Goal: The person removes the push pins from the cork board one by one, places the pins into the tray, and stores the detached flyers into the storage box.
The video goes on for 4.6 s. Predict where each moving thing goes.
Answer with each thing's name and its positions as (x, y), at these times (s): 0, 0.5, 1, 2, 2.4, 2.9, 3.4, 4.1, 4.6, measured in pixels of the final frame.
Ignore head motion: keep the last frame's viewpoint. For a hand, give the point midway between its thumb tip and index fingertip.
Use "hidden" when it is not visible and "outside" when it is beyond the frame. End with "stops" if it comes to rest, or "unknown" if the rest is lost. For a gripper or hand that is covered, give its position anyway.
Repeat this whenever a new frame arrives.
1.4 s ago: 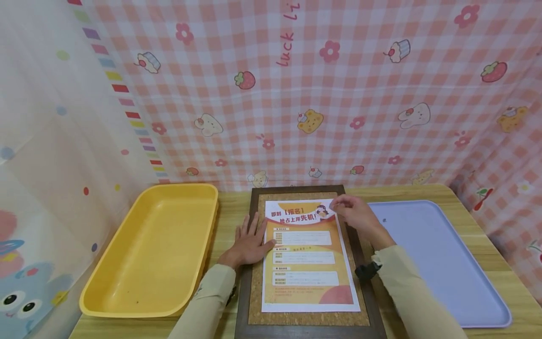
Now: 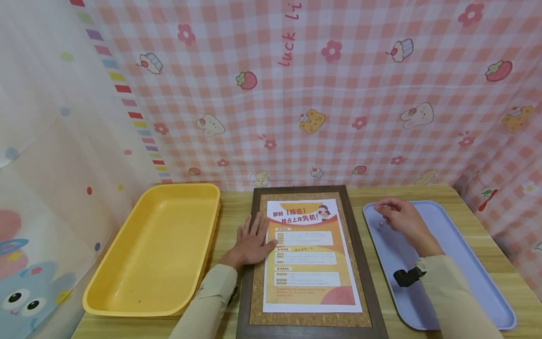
small dark push pin: (375, 209) (385, 211) (390, 214) (391, 221) stops
right hand: (369, 204) (380, 206) (385, 210) (386, 215) (386, 216) (386, 216) (386, 216) (381, 209) (360, 201)

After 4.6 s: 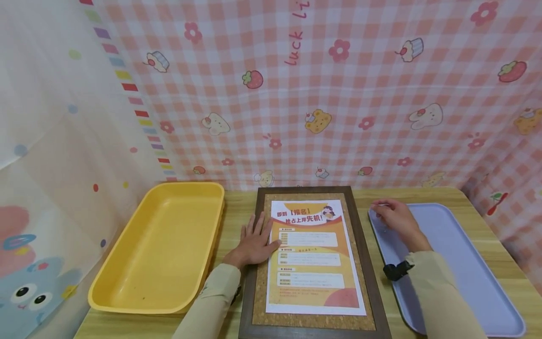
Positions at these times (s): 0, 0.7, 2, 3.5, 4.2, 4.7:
right hand: (365, 203) (338, 199) (331, 201) (329, 210) (329, 221) (330, 218)

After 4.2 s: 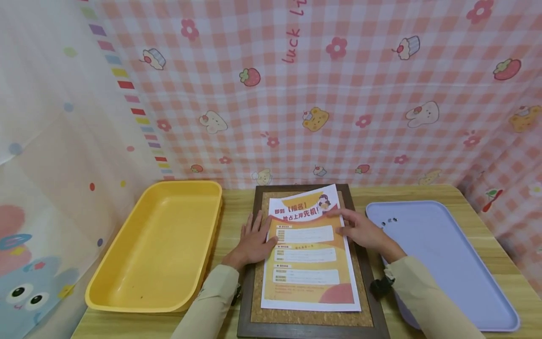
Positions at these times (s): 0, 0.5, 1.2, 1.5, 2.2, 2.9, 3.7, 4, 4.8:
orange and white printed flyer: (306, 247) (306, 243) (308, 240) (307, 239) (289, 237) (255, 230) (216, 222) (209, 220) (177, 225)
left hand: (273, 222) (272, 220) (272, 220) (270, 219) (252, 220) (223, 217) (188, 209) (181, 206) (152, 207)
right hand: (326, 219) (328, 216) (332, 212) (331, 210) (317, 206) (288, 205) (253, 200) (246, 199) (215, 207)

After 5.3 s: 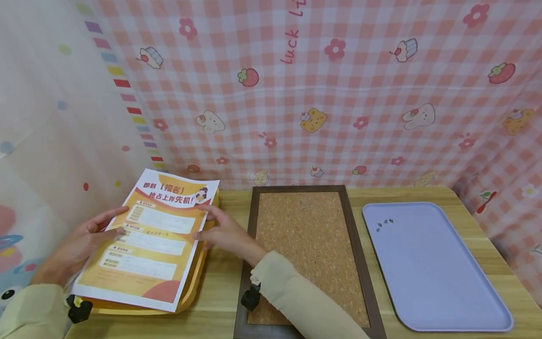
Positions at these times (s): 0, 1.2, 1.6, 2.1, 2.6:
orange and white printed flyer: (157, 235) (156, 240) (156, 240) (155, 241) (166, 249)

